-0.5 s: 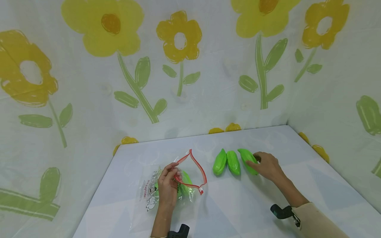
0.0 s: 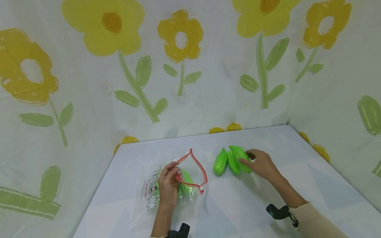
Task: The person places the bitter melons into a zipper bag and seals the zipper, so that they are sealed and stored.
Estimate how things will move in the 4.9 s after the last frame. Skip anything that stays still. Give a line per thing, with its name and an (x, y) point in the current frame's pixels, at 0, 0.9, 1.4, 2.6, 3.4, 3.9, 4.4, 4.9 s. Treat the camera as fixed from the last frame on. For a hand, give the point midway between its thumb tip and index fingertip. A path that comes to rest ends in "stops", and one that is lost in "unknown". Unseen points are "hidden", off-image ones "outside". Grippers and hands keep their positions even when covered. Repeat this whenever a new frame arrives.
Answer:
green bitter melon: (240, 159) (216, 164) (203, 169) (196, 170) stops
right hand: (242, 157) (217, 163) (203, 168) (196, 168) stops

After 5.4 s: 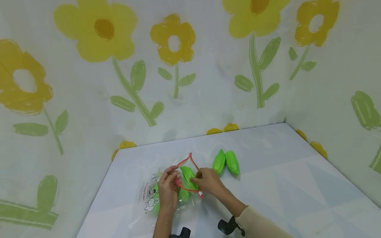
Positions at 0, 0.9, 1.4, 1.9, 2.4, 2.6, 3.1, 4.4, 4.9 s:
green bitter melon: (189, 178) (182, 187) stops
green bitter melon: (233, 163) (233, 163) (233, 163) (233, 163) (233, 163) (232, 163) (233, 163) (221, 163) (210, 166)
right hand: (192, 182) (187, 186) (203, 171) (222, 160) (232, 157) (233, 158) (234, 162) (222, 161) (210, 165)

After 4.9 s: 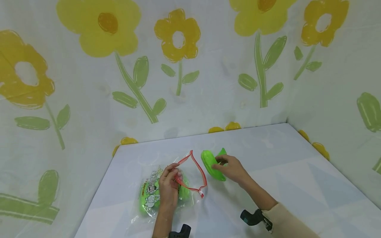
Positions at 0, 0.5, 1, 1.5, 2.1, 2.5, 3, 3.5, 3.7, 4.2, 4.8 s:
green bitter melon: (213, 165) (202, 168) (197, 170) (194, 173) (190, 177) (189, 177) stops
right hand: (212, 164) (202, 167) (197, 169) (193, 172) (193, 179) (190, 180) (188, 182) (195, 173) (205, 165) (224, 156) (223, 160)

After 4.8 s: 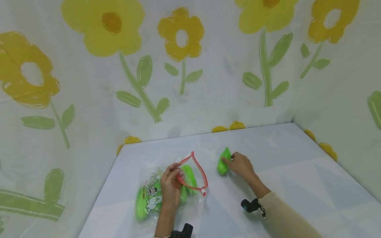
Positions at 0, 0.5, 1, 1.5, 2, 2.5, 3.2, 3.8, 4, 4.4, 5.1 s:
green bitter melon: (224, 162) (224, 163) (225, 163) (222, 163) (217, 164) (207, 167) (196, 172) (197, 172) (196, 172) (195, 173) (189, 172)
right hand: (227, 160) (226, 162) (227, 162) (224, 163) (219, 163) (210, 166) (199, 171) (198, 173) (198, 173) (195, 172) (189, 172)

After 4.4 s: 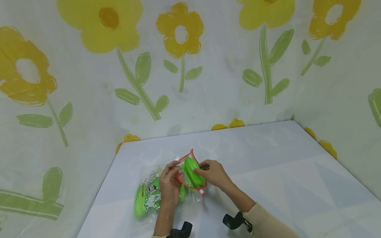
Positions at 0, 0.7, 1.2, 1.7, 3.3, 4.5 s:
clear zipper bag with red seal: (168, 187) (166, 187) (164, 188) (167, 190) (193, 165) (202, 156)
green bitter melon: (194, 172) (187, 171) (184, 171) (187, 175) (216, 166) (211, 168)
left hand: (177, 165) (174, 164) (173, 163) (176, 164) (213, 203) (187, 171)
right hand: (194, 170) (189, 170) (185, 172) (192, 169) (223, 143) (240, 160)

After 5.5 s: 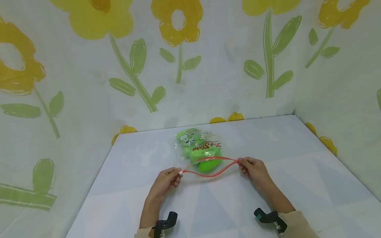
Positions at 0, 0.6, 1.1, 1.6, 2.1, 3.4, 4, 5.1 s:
right hand: (237, 162) (241, 163) (242, 154) (189, 175) (179, 174) (183, 174) (185, 175) (188, 175)

